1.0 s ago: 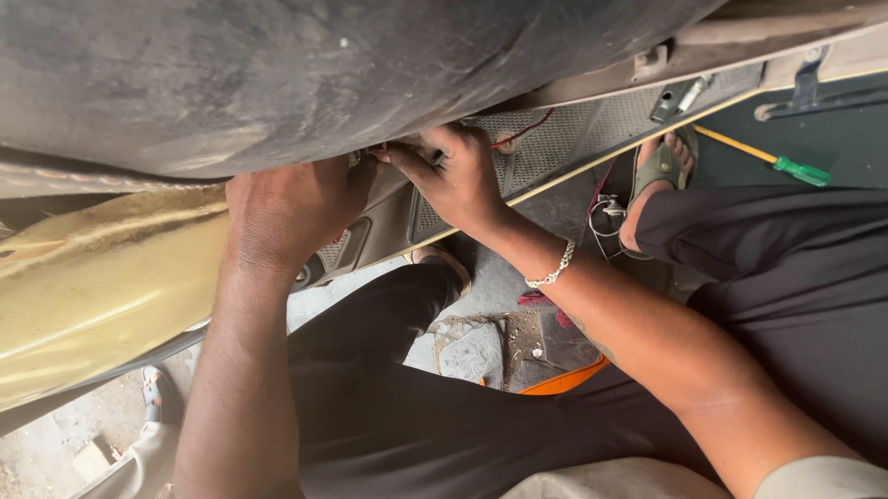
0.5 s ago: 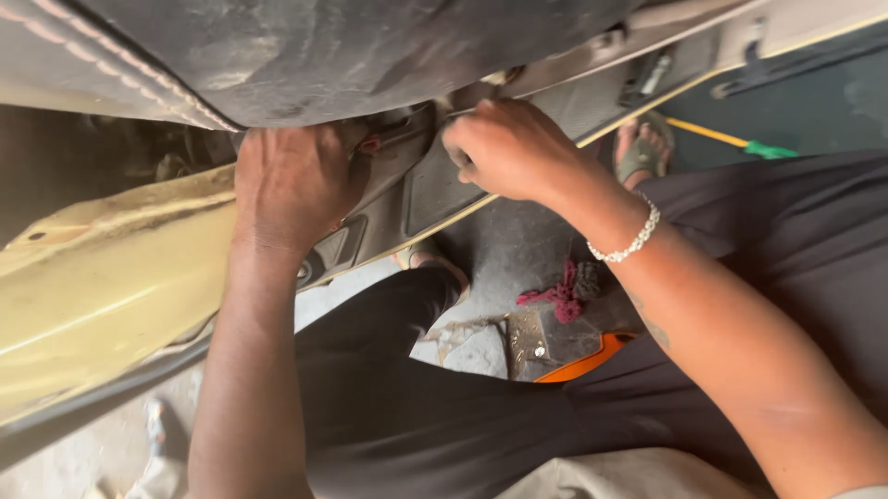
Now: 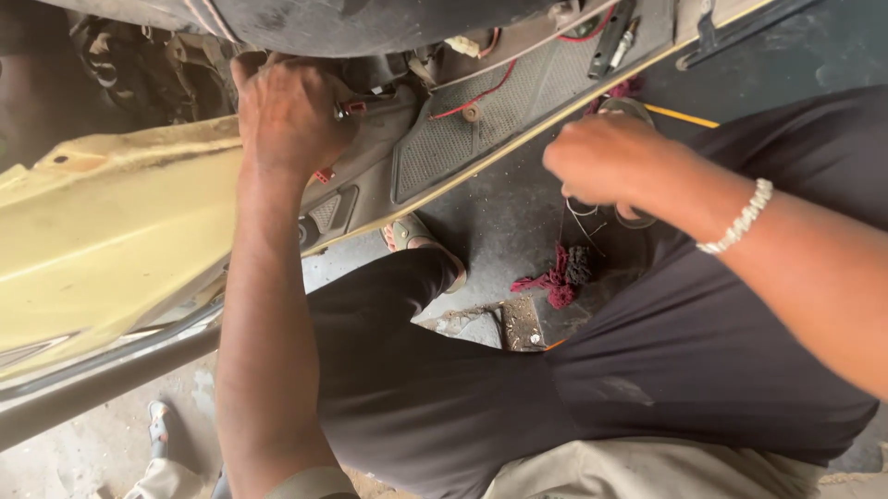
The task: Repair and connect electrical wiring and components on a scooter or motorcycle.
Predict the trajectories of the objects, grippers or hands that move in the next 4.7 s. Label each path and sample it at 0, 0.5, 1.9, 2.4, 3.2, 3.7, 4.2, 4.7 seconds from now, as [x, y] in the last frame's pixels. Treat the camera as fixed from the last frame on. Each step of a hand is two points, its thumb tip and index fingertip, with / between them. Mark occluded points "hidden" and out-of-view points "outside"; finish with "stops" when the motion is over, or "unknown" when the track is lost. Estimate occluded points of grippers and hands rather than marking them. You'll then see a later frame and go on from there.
red electrical wire: [488, 91] [488, 91] [535, 100] [534, 110] [526, 111] [559, 89] [544, 88] [538, 91]
left hand: [351, 116]/[346, 103] [351, 108]/[347, 102] [356, 92]/[348, 92] [352, 92]/[347, 99] [343, 95]/[345, 96] [348, 86]/[347, 89] [349, 90]/[345, 94] [349, 93]/[342, 95]
right hand: [563, 191]/[577, 178] [474, 145]/[456, 104] [395, 111]/[404, 112] [393, 102]/[412, 109] [395, 114]/[396, 115] [383, 89]/[396, 88] [381, 91]/[399, 96] [383, 92]/[386, 91]

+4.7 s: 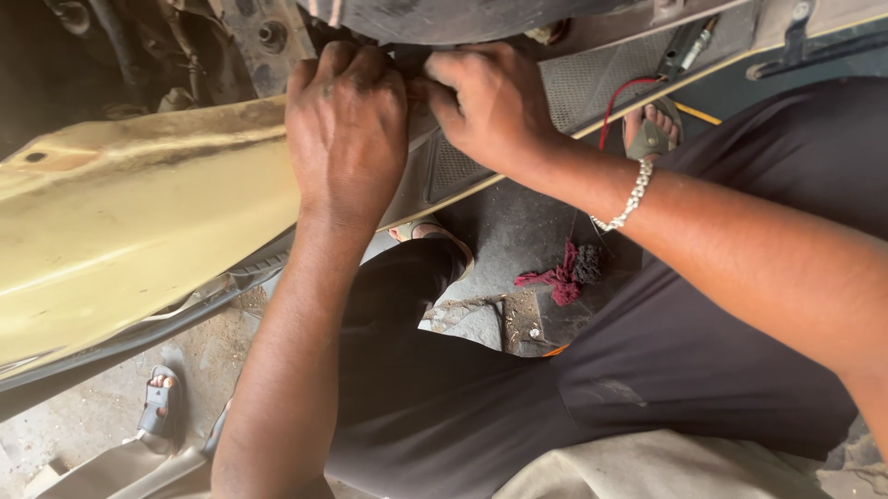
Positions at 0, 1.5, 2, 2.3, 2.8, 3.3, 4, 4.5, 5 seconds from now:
red electrical wire: [610, 105] [609, 113] [608, 114] [615, 112] [617, 107] [635, 105] [623, 101] [625, 115] [641, 107]
left hand: [398, 87]/[388, 87] [386, 92]/[383, 102] [396, 101]/[387, 102] [398, 99]/[388, 102] [392, 97]/[388, 101] [409, 99]/[395, 101] [406, 109]/[400, 107] [416, 122]/[410, 124] [417, 126]/[412, 122]
right hand: [432, 87]/[435, 86] [442, 109]/[449, 106] [440, 99]/[449, 103] [442, 108]/[451, 108] [457, 90]/[459, 94] [453, 103]/[456, 105] [444, 126]/[452, 110] [447, 128]/[465, 121] [457, 139]/[458, 117]

